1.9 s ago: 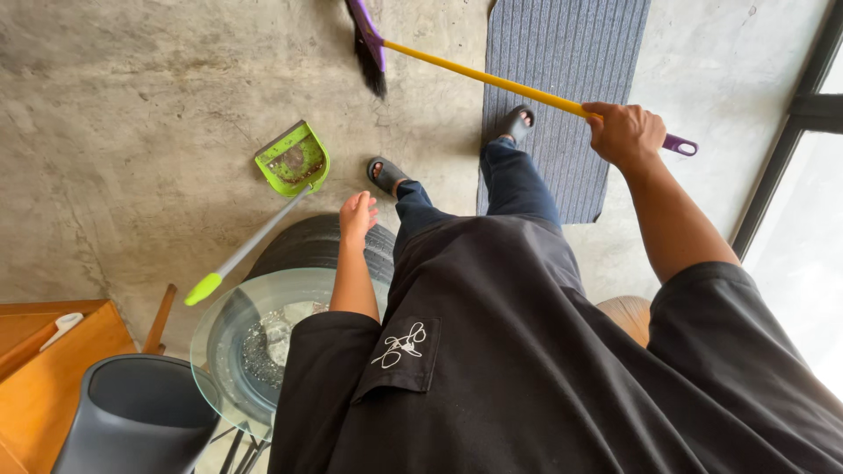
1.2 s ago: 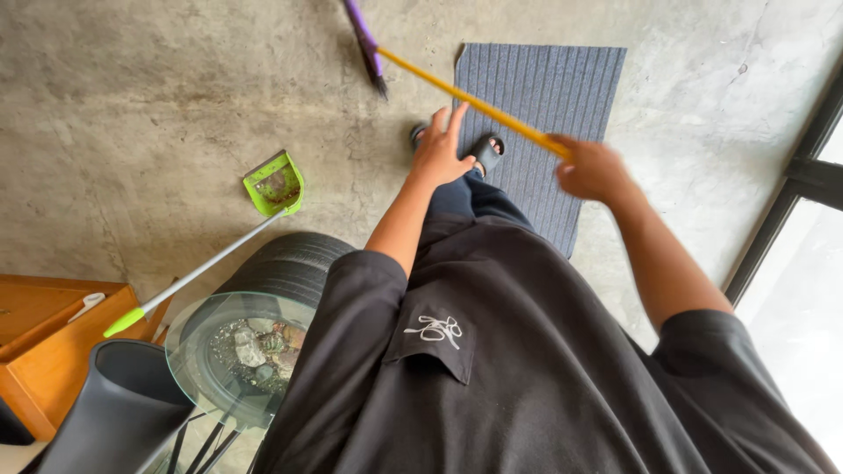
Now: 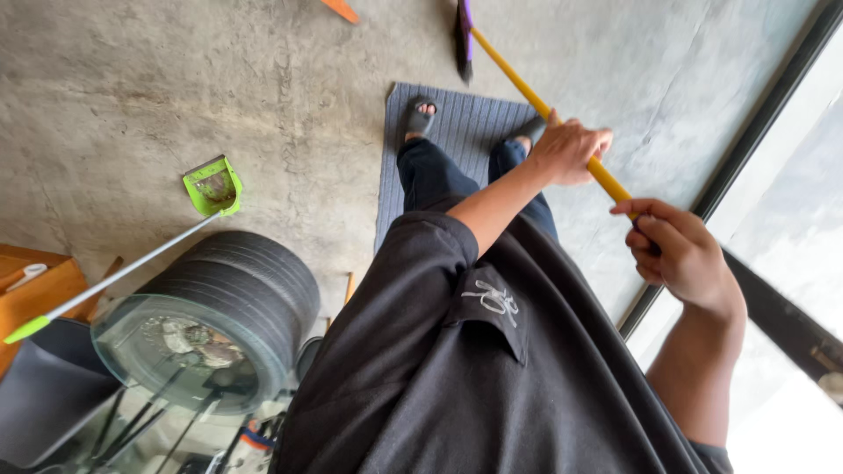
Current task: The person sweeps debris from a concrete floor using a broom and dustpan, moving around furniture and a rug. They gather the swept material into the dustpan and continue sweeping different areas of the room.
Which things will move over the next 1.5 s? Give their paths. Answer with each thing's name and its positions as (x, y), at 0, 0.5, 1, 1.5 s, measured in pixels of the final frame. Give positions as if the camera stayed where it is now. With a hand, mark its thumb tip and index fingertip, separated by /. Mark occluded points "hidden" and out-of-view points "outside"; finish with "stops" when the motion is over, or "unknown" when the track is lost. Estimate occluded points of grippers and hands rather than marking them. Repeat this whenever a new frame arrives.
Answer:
broom with yellow handle and purple head: (529, 95) (504, 89) (550, 82) (543, 44)
left hand: (592, 165)/(599, 151) (553, 136)/(570, 124) (611, 167)/(617, 154) (573, 132)/(592, 112)
right hand: (648, 220)/(617, 215) (603, 178)/(592, 178) (675, 240)/(662, 236) (605, 180)/(597, 172)

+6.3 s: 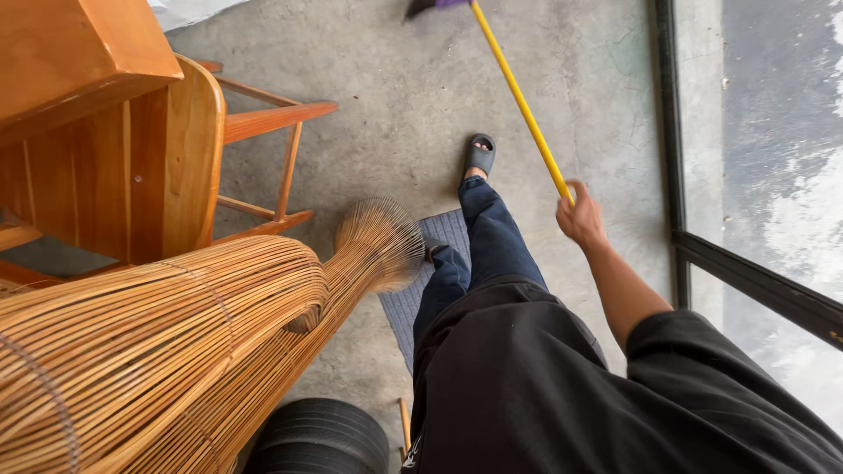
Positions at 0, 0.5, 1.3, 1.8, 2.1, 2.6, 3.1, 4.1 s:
broom with yellow handle and purple head: (523, 105) (525, 162) (517, 158) (457, 129) (454, 163) (511, 240) (595, 242) (659, 256)
tall woven rattan figure sculpture: hidden hidden (195, 358) (176, 418) (188, 399) (207, 388) (226, 384) (387, 214)
right hand: (564, 197)/(568, 182) (549, 242)/(553, 229) (544, 246)/(546, 230) (499, 192)/(495, 171) (518, 233)/(513, 217) (586, 325)/(583, 302) (659, 298)/(657, 285) (695, 337)/(694, 323)

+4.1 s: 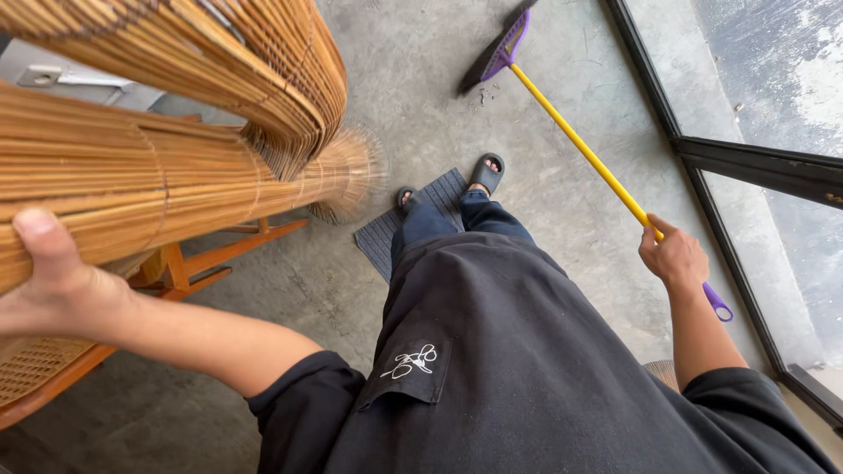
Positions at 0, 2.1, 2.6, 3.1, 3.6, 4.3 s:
broom with yellow handle and purple head: (589, 154) (493, 142) (560, 188) (582, 164) (577, 218) (558, 283)
tall woven rattan figure sculpture: (178, 165) hidden outside stops
right hand: (646, 228)/(648, 214) (506, 227)/(514, 218) (597, 258)/(597, 249) (624, 255)/(629, 240) (587, 283)/(594, 272) (574, 346)/(575, 334)

